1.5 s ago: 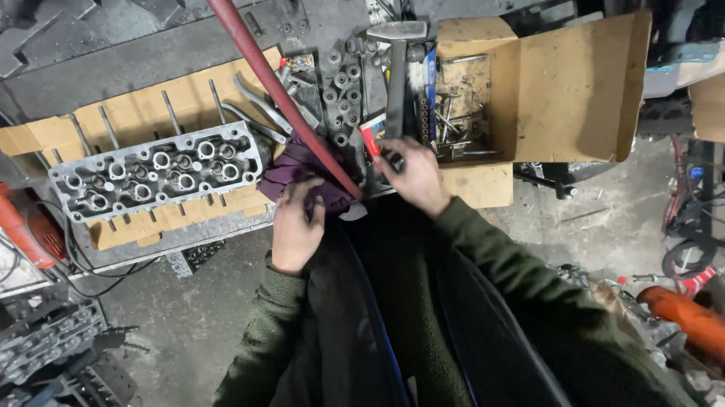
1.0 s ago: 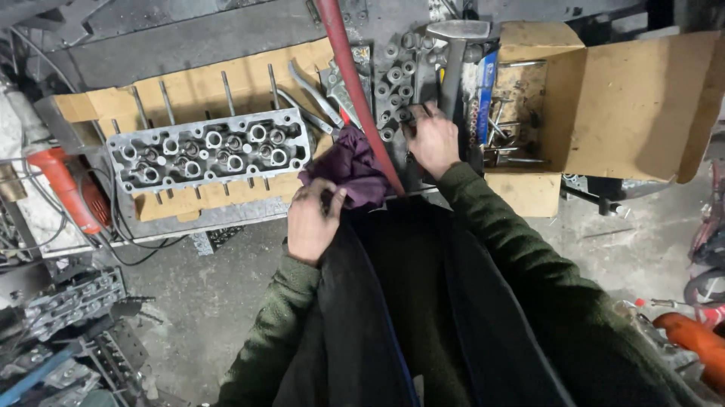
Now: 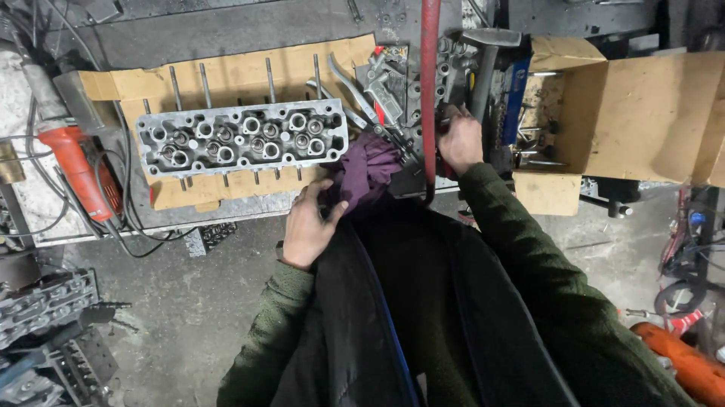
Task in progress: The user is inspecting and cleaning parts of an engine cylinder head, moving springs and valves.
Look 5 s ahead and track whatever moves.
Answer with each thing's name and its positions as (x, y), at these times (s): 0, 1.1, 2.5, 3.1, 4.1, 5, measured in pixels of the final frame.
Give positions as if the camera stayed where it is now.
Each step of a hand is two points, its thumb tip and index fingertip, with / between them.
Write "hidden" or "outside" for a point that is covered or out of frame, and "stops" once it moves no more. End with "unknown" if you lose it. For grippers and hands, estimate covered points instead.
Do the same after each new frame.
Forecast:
first small bunch of valve springs: (325, 206) (320, 200) (291, 137) (223, 225) (227, 183) (277, 178)
second small bunch of valve springs: (449, 116) (393, 191) (493, 48) (323, 210) (343, 164) (329, 168)
left hand: (344, 204)/(327, 182) (346, 193)/(340, 167) (319, 159)/(313, 136) (261, 204)/(259, 216) (258, 175)/(256, 178) (305, 183)/(295, 162)
right hand: (443, 128)/(446, 119) (371, 186)/(374, 162) (474, 65)/(489, 31) (322, 224)/(312, 199) (336, 171)/(344, 153) (328, 179)/(331, 149)

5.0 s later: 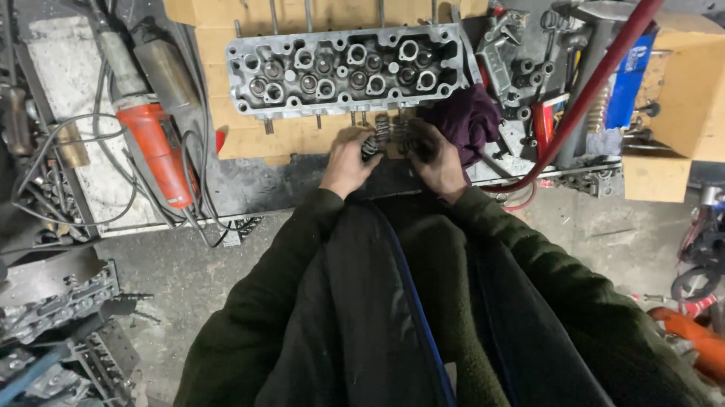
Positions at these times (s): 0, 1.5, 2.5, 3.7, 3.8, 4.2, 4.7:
first small bunch of valve springs: (372, 145) (372, 168) (340, 163) stops
second small bunch of valve springs: (412, 141) (390, 160) (373, 160) stops
third small bunch of valve springs: hidden hidden hidden (532, 137) (503, 160) (335, 184) (316, 150)
fourth small bunch of valve springs: hidden hidden (654, 74) (592, 128) (593, 171) (401, 165) (390, 145)
left hand: (380, 156)/(372, 133) (371, 184)/(364, 154) (351, 177)/(343, 164) (513, 153)/(509, 138) (484, 168)/(478, 145) (337, 191)/(331, 167) (333, 153)/(322, 133)
right hand: (408, 154)/(413, 122) (383, 172)/(383, 151) (633, 70)/(642, 63) (590, 138)/(610, 112) (586, 181)/(598, 154) (403, 176)/(400, 153) (384, 164)/(388, 129)

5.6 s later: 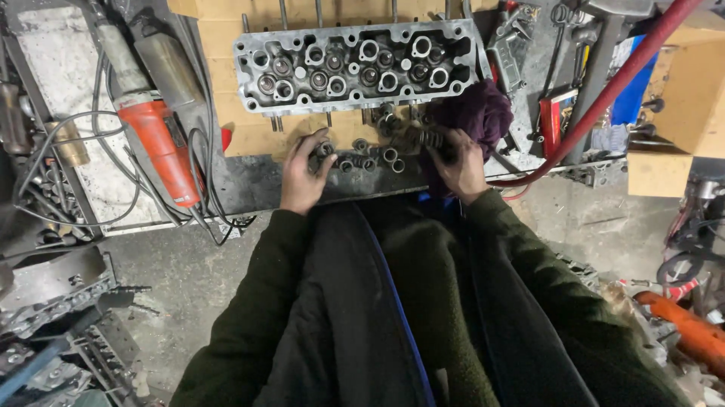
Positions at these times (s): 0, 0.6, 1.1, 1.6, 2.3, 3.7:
purple rag: (476, 113) (476, 113) (476, 113) (456, 115) (494, 198) (625, 172)
third small bunch of valve springs: (322, 151) (329, 166) (346, 165) (341, 148) stops
fourth small bunch of valve springs: (431, 139) (423, 154) (404, 157) (369, 98) stops
left hand: (335, 157)/(325, 130) (335, 169)/(332, 151) (347, 160)/(352, 150) (450, 166)/(459, 124) (504, 213)/(511, 181) (559, 146)/(586, 120)
right hand: (428, 150)/(435, 130) (418, 170)/(428, 150) (405, 176)/(414, 154) (440, 192)/(443, 170) (482, 196)/(486, 178) (660, 185)/(630, 166)

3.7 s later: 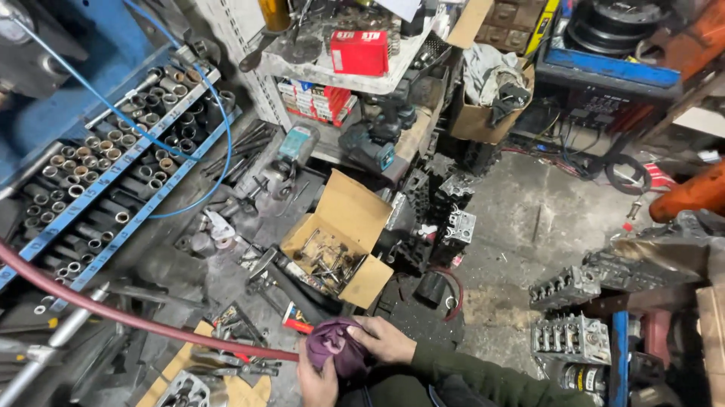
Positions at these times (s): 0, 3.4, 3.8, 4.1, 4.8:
purple rag: (336, 345) (307, 270) stops
long thin metal brush rod: hidden (295, 254) (276, 295) (259, 315) (280, 206)
left hand: (329, 355)/(318, 334) (304, 291)/(319, 291) (283, 331)/(310, 333) (285, 334)/(311, 337) (301, 246)/(322, 243)
right hand: (349, 330)/(343, 330) (369, 382)/(362, 378) outside/(407, 404) outside/(410, 388) (458, 194)/(457, 197)

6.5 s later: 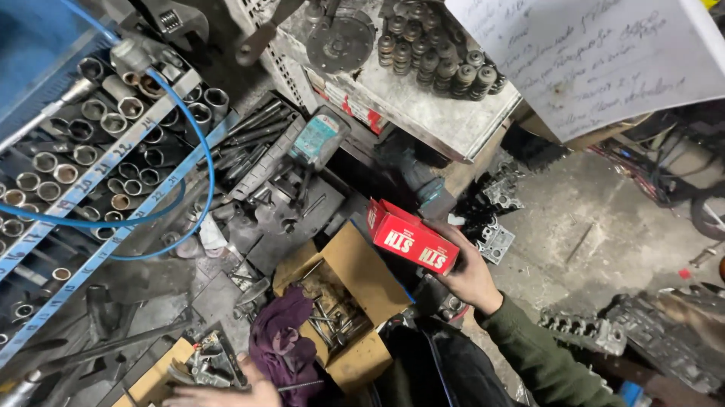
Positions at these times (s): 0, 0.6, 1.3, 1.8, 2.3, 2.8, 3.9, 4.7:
red STH parts box: (411, 239) (440, 300) (473, 271) (481, 199) (512, 146) (513, 113) hidden hidden
long thin metal brush rod: (283, 388) (283, 388) (283, 388) (283, 388) (283, 388) (283, 388) (331, 345) (439, 369)
left hand: (234, 356)/(174, 393) (423, 297)/(406, 255) (370, 335)/(364, 318) (371, 305)/(365, 285) (471, 173)/(461, 145) (467, 149)/(449, 119) (349, 344)/(334, 338) (493, 393)/(473, 385)
right hand: (427, 267)/(429, 222) (453, 338)/(456, 286) (540, 285)/(557, 249) (545, 248)/(608, 191) (546, 197)/(596, 151) (585, 195)/(633, 160) (499, 328)/(489, 295) (604, 392)/(582, 387)

